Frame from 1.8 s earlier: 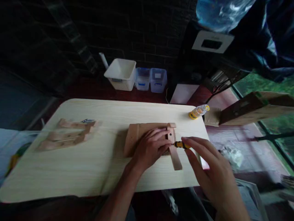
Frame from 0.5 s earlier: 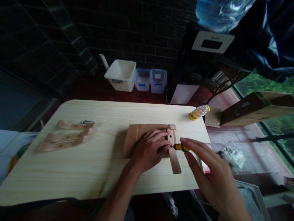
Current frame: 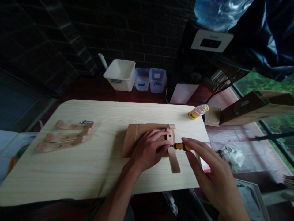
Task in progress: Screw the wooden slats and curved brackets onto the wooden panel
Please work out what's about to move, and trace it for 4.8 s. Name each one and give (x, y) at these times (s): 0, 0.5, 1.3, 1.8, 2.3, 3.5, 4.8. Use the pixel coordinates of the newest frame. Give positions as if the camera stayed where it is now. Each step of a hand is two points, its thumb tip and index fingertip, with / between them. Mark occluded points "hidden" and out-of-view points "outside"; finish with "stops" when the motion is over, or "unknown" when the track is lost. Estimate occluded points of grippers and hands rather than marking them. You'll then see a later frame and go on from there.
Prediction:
right hand: (191, 156)/(182, 142) (190, 153)/(179, 140) (186, 152)/(176, 137) (182, 158)/(174, 144) (187, 156)/(182, 144) (185, 158)/(183, 150) (184, 158)/(183, 152)

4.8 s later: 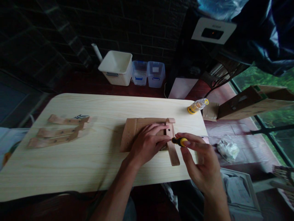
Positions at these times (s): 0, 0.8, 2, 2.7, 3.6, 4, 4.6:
right hand: (184, 151)/(184, 145) (184, 151)/(187, 147) (185, 150)/(189, 148) (186, 149)/(190, 147) (184, 151)/(190, 147) (188, 151)/(190, 149) (186, 152)/(190, 150)

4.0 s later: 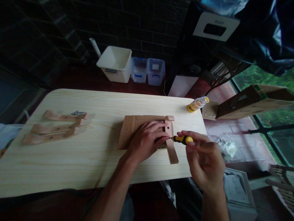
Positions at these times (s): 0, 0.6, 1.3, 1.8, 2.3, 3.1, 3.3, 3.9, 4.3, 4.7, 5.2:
right hand: (187, 149)/(190, 147) (186, 151)/(190, 149) (184, 148)/(188, 145) (185, 147)/(190, 143) (184, 149)/(187, 144) (182, 153)/(189, 146) (183, 150)/(189, 144) (185, 153)/(191, 148) stops

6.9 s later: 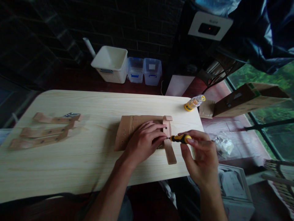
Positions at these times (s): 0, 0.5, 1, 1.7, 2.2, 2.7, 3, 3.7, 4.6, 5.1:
right hand: (184, 147)/(189, 142) (183, 148)/(189, 143) (182, 149)/(188, 143) (182, 148)/(186, 141) (181, 149)/(184, 142) (181, 150)/(183, 144) (181, 152)/(182, 146) (182, 148)/(187, 142) (182, 149)/(187, 144) (183, 149)/(187, 144)

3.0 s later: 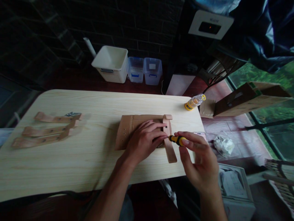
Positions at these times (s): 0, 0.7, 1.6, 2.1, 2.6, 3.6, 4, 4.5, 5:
right hand: (181, 151)/(182, 144) (183, 147)/(187, 141) stops

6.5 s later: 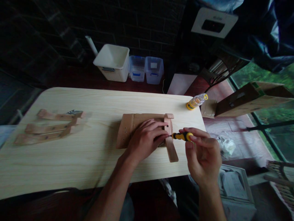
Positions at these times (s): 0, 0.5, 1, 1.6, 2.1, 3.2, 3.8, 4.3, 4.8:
yellow and black screwdriver: (182, 136) (183, 136) (183, 136) (183, 136) (184, 137) (181, 135) (183, 135) (179, 136) (179, 152)
left hand: (167, 137)/(170, 136) (167, 136)/(170, 136) (167, 136)/(169, 135) (167, 136)/(170, 137) (166, 137)/(170, 136) (166, 138)/(170, 137) (167, 137)/(170, 136) (167, 137)/(171, 135) (167, 147)/(170, 146)
right hand: (187, 144)/(192, 142) (186, 144)/(192, 141) (188, 145)/(192, 142) (187, 145)/(191, 141) (186, 145)/(192, 141) (181, 143)/(187, 137) (187, 145)/(187, 140) (181, 144)/(178, 138) (182, 163)/(177, 155)

